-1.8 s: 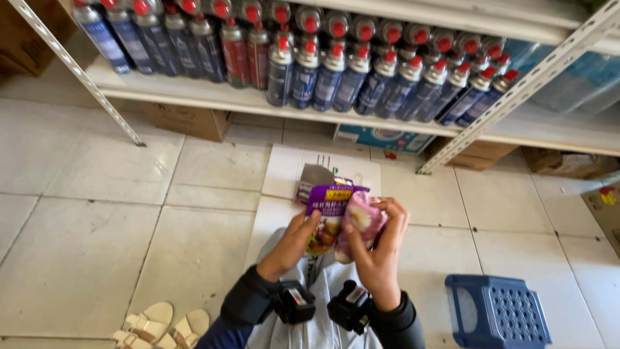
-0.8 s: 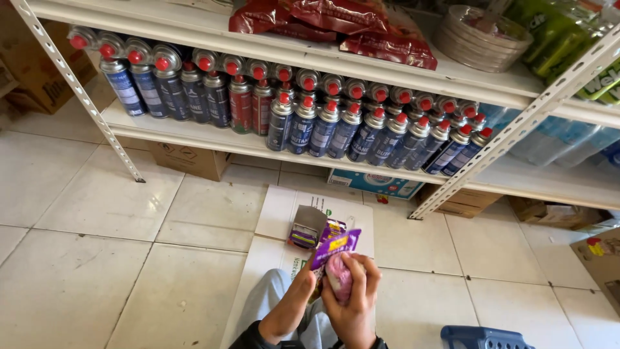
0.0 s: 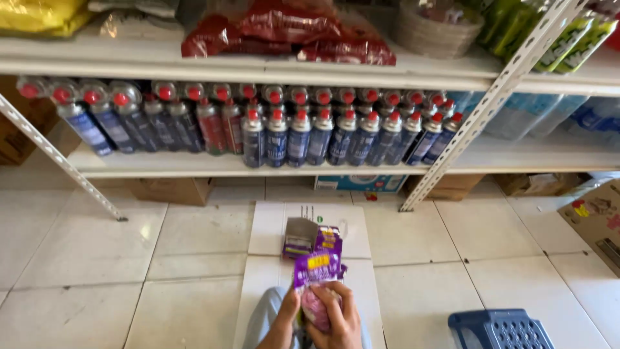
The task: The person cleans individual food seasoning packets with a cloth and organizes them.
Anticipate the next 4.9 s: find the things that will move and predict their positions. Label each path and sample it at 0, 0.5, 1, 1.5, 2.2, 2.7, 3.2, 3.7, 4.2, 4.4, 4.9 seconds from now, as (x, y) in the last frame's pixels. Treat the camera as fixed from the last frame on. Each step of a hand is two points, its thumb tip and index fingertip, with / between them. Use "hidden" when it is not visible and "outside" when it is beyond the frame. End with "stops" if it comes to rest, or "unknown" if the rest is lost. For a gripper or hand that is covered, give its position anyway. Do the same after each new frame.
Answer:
pink and white cloth: (315, 308) (312, 299) (302, 319) (299, 313) (317, 305) (308, 309) (311, 303) (324, 309) (326, 298) (305, 323) (342, 318)
purple seasoning packet: (316, 278) (319, 277) (308, 287) (303, 289) (305, 302) (300, 307) (302, 304) (313, 320) (307, 310) (313, 298) (284, 295)
left hand: (293, 287)/(317, 273) (293, 285)/(317, 272) (289, 293)/(310, 286) (283, 303)/(305, 290) (290, 316)/(305, 297) (281, 318)/(299, 300) (289, 318)/(300, 300) (291, 321)/(311, 305) (283, 311)/(308, 294) (287, 306)/(311, 298) (276, 290)/(283, 286)
right hand: (312, 311)/(319, 282) (306, 311)/(315, 277) (298, 330)/(304, 294) (297, 328)/(302, 293) (308, 320)/(316, 287) (300, 326)/(308, 294) (302, 319)/(311, 288) (314, 321)/(322, 290) (318, 313)/(323, 284) (303, 334)/(306, 301) (329, 326)/(335, 297)

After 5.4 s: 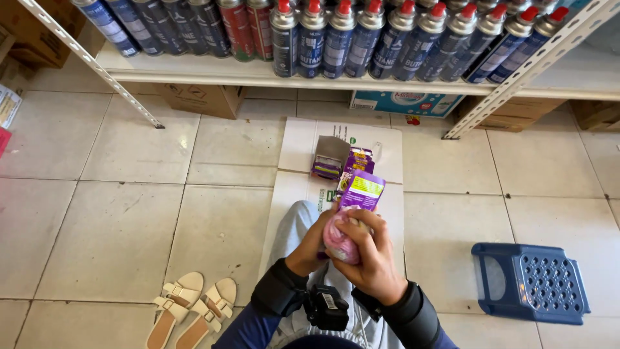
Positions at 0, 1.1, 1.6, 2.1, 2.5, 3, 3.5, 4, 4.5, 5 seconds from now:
pink and white cloth: (341, 238) (356, 217) (350, 229) (336, 242) (341, 231) (336, 234) (342, 226) (351, 224) (358, 218) (352, 217)
purple seasoning packet: (356, 206) (342, 224) (337, 217) (342, 215) (347, 221) (345, 226) (344, 228) (343, 229) (342, 234) (338, 231)
left hand: (335, 207)/(361, 210) (321, 211)/(356, 215) (297, 209)/(341, 200) (302, 212)/(345, 203) (309, 219)/(347, 208) (309, 222)/(346, 218) (310, 221)/(345, 214) (331, 234)/(348, 205) (331, 238)/(349, 213) (322, 232)/(343, 210)
right hand: (331, 253)/(343, 222) (346, 233)/(353, 202) (344, 243)/(350, 214) (332, 255)/(336, 226) (333, 241)/(340, 213) (323, 241)/(337, 213) (336, 228)/(349, 206) (342, 227)/(355, 204) (347, 222)/(359, 200) (340, 223)/(352, 199)

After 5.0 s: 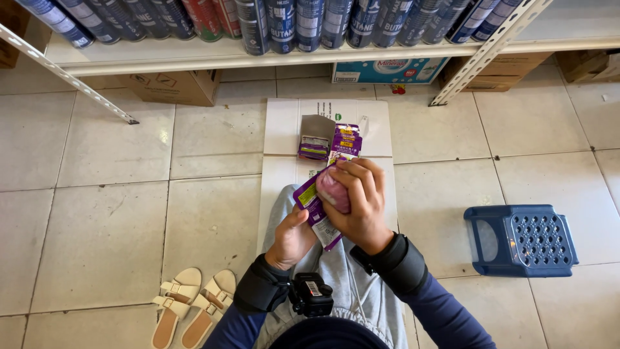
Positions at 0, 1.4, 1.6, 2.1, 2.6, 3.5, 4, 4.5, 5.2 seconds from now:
pink and white cloth: (333, 190) (343, 197) (314, 229) (306, 218) (307, 199) (348, 147) (336, 165) (327, 190) (339, 132)
purple seasoning packet: (321, 206) (301, 177) (291, 190) (309, 198) (301, 162) (336, 122) (333, 116) stops
purple seasoning packet: (314, 146) (314, 146) (314, 146) (314, 146) (314, 146) (314, 146) (306, 145) (307, 158) (315, 108)
left hand: (304, 209)/(325, 182) (294, 182)/(292, 165) (272, 178)/(309, 159) (280, 194)/(321, 188) (283, 181)/(302, 182) (337, 161)/(335, 155) (299, 161)/(292, 159) (304, 178)/(291, 173) (308, 120)/(313, 118)
right hand: (322, 197)/(330, 172) (326, 200)/(342, 176) (303, 238)/(307, 207) (292, 227)/(302, 197) (295, 201)/(305, 181) (344, 137)/(348, 141) (332, 153)/(333, 155) (322, 178)/(324, 177) (322, 133)/(338, 102)

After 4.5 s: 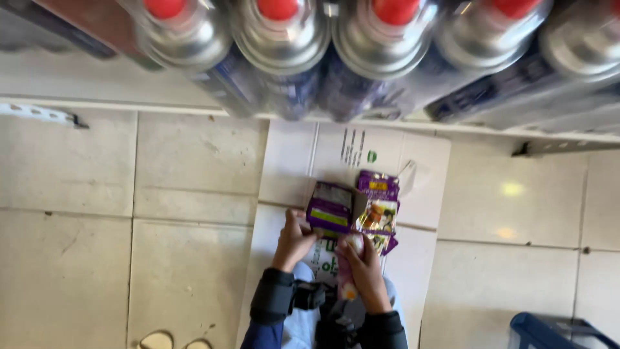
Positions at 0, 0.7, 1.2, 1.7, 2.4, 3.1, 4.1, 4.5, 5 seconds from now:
pink and white cloth: (349, 262) outside outside outside outside outside outside outside outside
purple seasoning packet: (330, 210) outside outside outside outside outside outside outside outside
left hand: (319, 231)/(302, 214) outside outside outside outside outside outside outside outside
right hand: (345, 244)/(348, 233) outside outside outside outside outside outside outside outside

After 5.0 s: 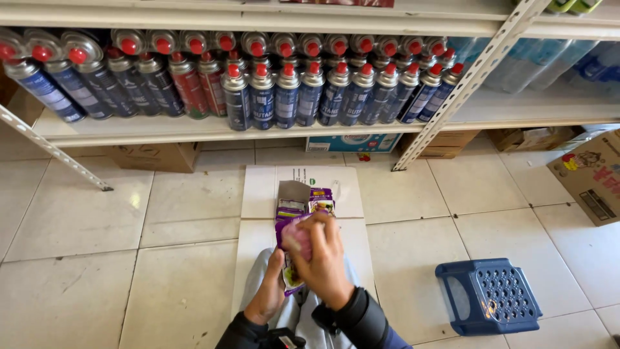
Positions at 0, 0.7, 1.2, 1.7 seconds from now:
pink and white cloth: (297, 238) (294, 258) (290, 259) (306, 256)
purple seasoning packet: (294, 250) (291, 244) (280, 242) (293, 244)
left hand: (275, 249)/(297, 236) (260, 245)/(288, 236) (252, 246)/(280, 238) (266, 240)/(296, 237)
right hand: (289, 247)/(300, 227) (290, 263)/(299, 243) (279, 266)/(291, 246) (298, 260)/(307, 244)

